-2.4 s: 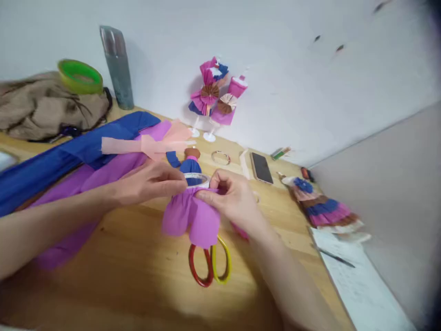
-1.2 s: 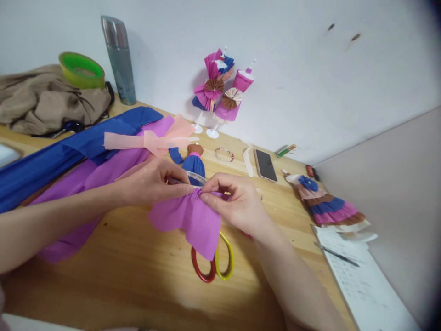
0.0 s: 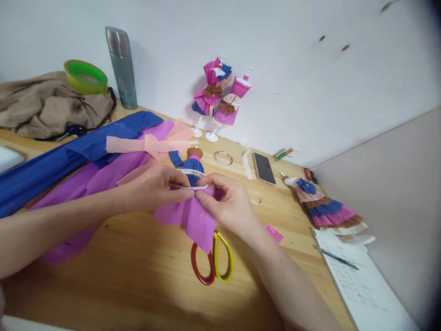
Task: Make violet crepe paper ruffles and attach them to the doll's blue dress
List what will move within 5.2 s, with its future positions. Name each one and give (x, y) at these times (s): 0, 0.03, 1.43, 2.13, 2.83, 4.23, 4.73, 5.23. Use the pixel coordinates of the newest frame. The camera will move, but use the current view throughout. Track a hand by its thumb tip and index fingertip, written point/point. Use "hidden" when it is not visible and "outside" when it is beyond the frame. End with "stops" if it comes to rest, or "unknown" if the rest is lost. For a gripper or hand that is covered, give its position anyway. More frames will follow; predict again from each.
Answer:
violet crepe paper ruffle: (189, 215) (189, 216) (200, 213) (202, 214) (202, 212) (194, 227) (198, 226) (206, 231)
white double-sided tape roll: (189, 181) (190, 181) (192, 166) (194, 169) (194, 168) (199, 176) (196, 174) (198, 172)
right hand: (196, 192)/(194, 189) (197, 192)/(195, 186) (201, 191)/(194, 195) (203, 188)/(207, 197) (202, 186)/(208, 199) (212, 201)/(201, 198) (209, 193)/(206, 187) (214, 200)/(204, 198)

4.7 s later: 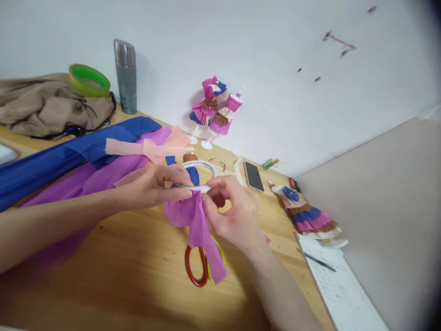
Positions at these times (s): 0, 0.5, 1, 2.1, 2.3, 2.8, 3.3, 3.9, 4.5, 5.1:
violet crepe paper ruffle: (196, 224) (202, 229) (200, 213) (191, 244) (195, 265) (198, 205) (209, 214) stops
white double-sided tape roll: (195, 177) (197, 174) (196, 172) (200, 195) (206, 214) (196, 167) (196, 170) (196, 171) (196, 175) (197, 177)
left hand: (192, 193)/(191, 200) (190, 196)/(190, 203) (195, 195)/(190, 202) (183, 220)/(189, 229) (187, 240)/(197, 248) (192, 190)/(193, 193) (194, 191)/(192, 195) (204, 190)/(191, 200) (202, 191)/(192, 202) (203, 192)/(195, 201)
right hand: (206, 194)/(204, 188) (210, 200)/(201, 198) (212, 198)/(204, 185) (237, 168)/(240, 171) (224, 172)/(225, 173) (236, 174)/(215, 179) (218, 182)/(212, 184) (211, 198)/(217, 201) (213, 192)/(212, 199) (211, 192)/(214, 196)

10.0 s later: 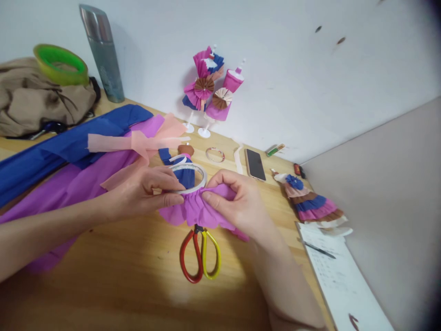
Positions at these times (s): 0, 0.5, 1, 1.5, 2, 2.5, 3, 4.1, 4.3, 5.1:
right hand: (202, 192)/(206, 194) (199, 191)/(209, 192) (199, 187)/(211, 191) (200, 189)/(203, 193) (201, 192)/(197, 194) (203, 186)/(211, 190) (203, 187)/(212, 192) (205, 187)/(207, 191) (204, 185)/(206, 189) (198, 184)/(208, 184)

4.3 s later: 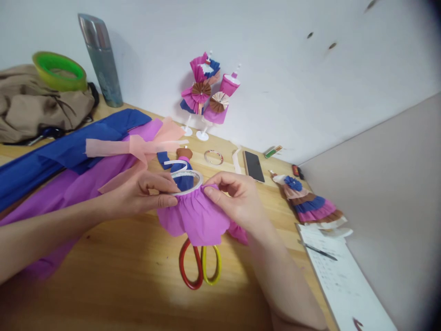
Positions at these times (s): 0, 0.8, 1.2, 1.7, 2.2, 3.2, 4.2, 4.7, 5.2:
violet crepe paper ruffle: (194, 216) (194, 216) (195, 214) (195, 216) (195, 217) (196, 210) (189, 203) (180, 174) (178, 171)
white double-sided tape roll: (182, 182) (182, 182) (183, 181) (184, 182) (185, 183) (179, 172) (175, 168) (156, 152) hidden
left hand: (178, 201)/(176, 210) (179, 206)/(174, 212) (179, 203)/(178, 206) (179, 205)/(183, 208) (179, 206)/(176, 214) (165, 181)/(171, 189) (166, 183)/(176, 185) (159, 154)/(166, 157) unknown
right hand: (202, 189)/(204, 193) (196, 188)/(206, 188) (204, 186)/(211, 189) (203, 189)/(208, 193) (201, 188)/(211, 191) (225, 170)/(217, 190) (216, 190)/(208, 186) (215, 173)/(214, 183) (192, 188)/(188, 187)

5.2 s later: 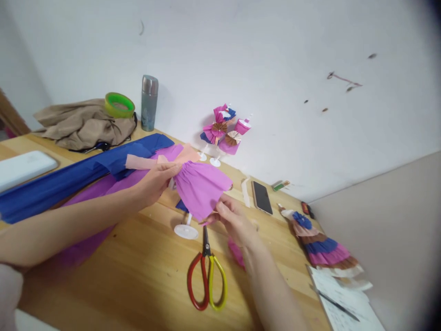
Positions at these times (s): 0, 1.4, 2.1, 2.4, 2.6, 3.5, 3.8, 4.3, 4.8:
violet crepe paper ruffle: (202, 188) (208, 196) (208, 197) (208, 186) (201, 168) (205, 181) (197, 166) (218, 164) (239, 151)
white double-sided tape roll: hidden (189, 174) (190, 176) (184, 166) (175, 159) (177, 171) (173, 163) (191, 157) (209, 147)
red and yellow scissors: (207, 268) (207, 268) (207, 268) (207, 268) (207, 268) (207, 268) (207, 268) (207, 267) (218, 265)
right hand: (213, 203)/(207, 203) (226, 206)/(224, 213) (218, 196)/(217, 198) (224, 195)/(220, 203) (221, 199)/(216, 200) (227, 200)/(227, 207) (209, 274)/(216, 273) (207, 273)/(208, 258) (226, 278)/(217, 262)

